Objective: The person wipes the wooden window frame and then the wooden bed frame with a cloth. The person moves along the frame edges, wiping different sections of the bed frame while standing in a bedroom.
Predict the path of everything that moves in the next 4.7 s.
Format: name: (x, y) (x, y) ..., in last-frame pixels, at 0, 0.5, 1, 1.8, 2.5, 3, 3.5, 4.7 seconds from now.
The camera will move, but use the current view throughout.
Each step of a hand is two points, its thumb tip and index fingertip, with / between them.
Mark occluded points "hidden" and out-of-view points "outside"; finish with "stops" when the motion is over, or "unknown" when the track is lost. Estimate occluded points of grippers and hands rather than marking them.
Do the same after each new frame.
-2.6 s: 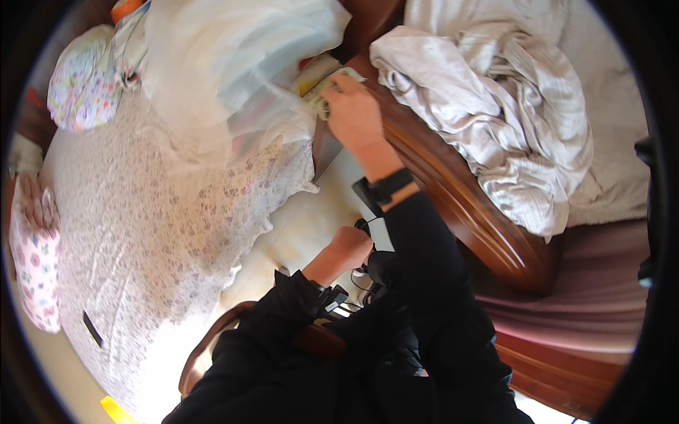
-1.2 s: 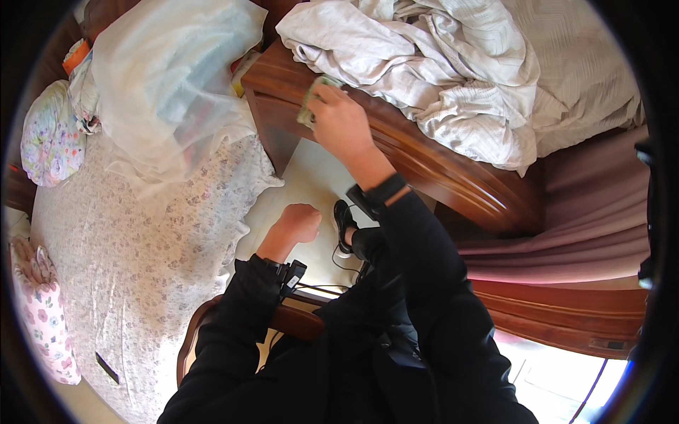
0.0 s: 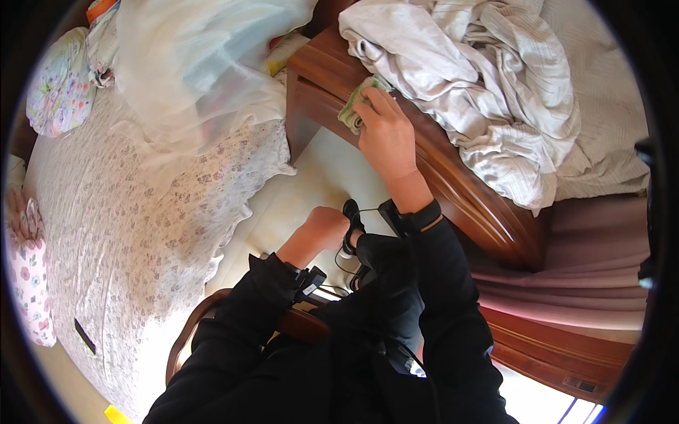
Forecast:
small green cloth: (362, 104) (300, 65) (385, 122) (301, 63) (414, 144) (334, 89) (327, 85) (419, 131)
right hand: (369, 120)/(359, 111) (303, 71)/(293, 68) (397, 136)/(385, 124) (311, 69)/(299, 64) (427, 158)/(417, 143) (348, 97)/(334, 84) (332, 95)/(327, 90) (428, 145)/(434, 124)

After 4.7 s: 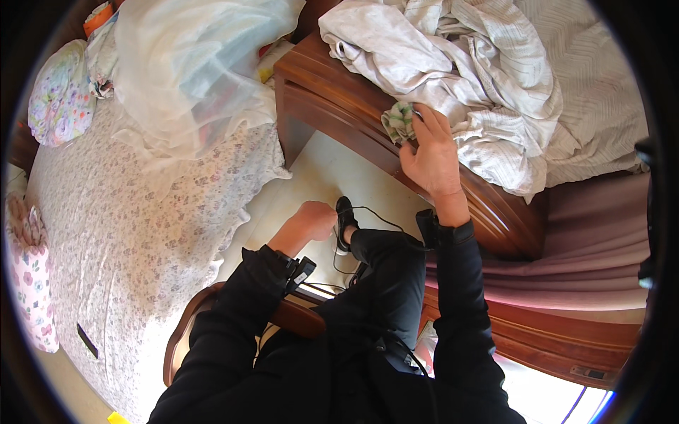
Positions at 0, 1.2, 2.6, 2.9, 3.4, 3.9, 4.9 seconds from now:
small green cloth: (400, 123) (351, 106) (473, 185) (451, 166) (510, 213) (500, 202) (518, 228)
left hand: (324, 233)/(320, 227) (331, 236)/(327, 231) (320, 230)/(315, 223) (316, 229)/(313, 220) (314, 226)/(310, 218) stops
right hand: (410, 136)/(414, 115) (362, 111)/(354, 96) (476, 196)/(477, 177) (458, 179)/(458, 162) (511, 219)/(512, 204) (502, 212)/(503, 196) (521, 236)/(524, 222)

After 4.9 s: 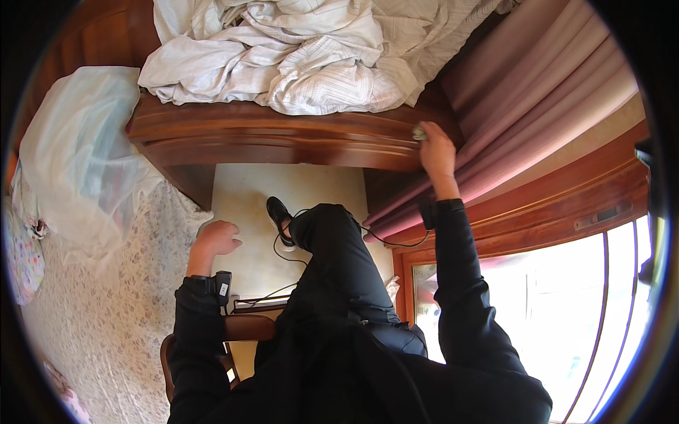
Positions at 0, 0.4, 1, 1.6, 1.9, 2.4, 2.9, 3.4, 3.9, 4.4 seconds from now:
small green cloth: (420, 134) (408, 132) (396, 133) (414, 125) (407, 124) (406, 117) (446, 118) (413, 115) (411, 114) (379, 125)
right hand: (428, 139)/(421, 125) (420, 142)/(411, 126) (412, 143)/(401, 125) (424, 131)/(416, 116) (420, 133)/(411, 117) (417, 123)/(410, 112) (450, 120)/(447, 111) (419, 119)/(413, 107) (418, 121)/(411, 107) (391, 136)/(380, 120)

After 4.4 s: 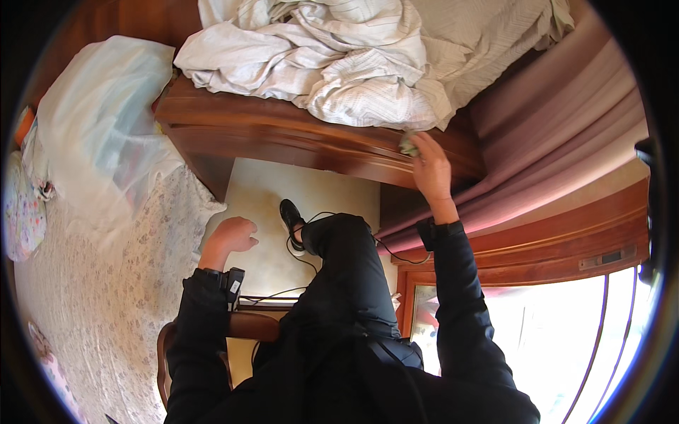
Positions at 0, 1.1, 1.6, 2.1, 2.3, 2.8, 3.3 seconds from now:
small green cloth: (410, 144) (417, 148) (378, 143) (324, 129) (348, 139) (446, 161) (390, 149)
right hand: (419, 156)/(412, 139) (427, 158)/(421, 141) (392, 153)/(383, 135) (338, 139)/(327, 125) (364, 150)/(351, 133) (452, 168)/(450, 151) (405, 162)/(397, 146)

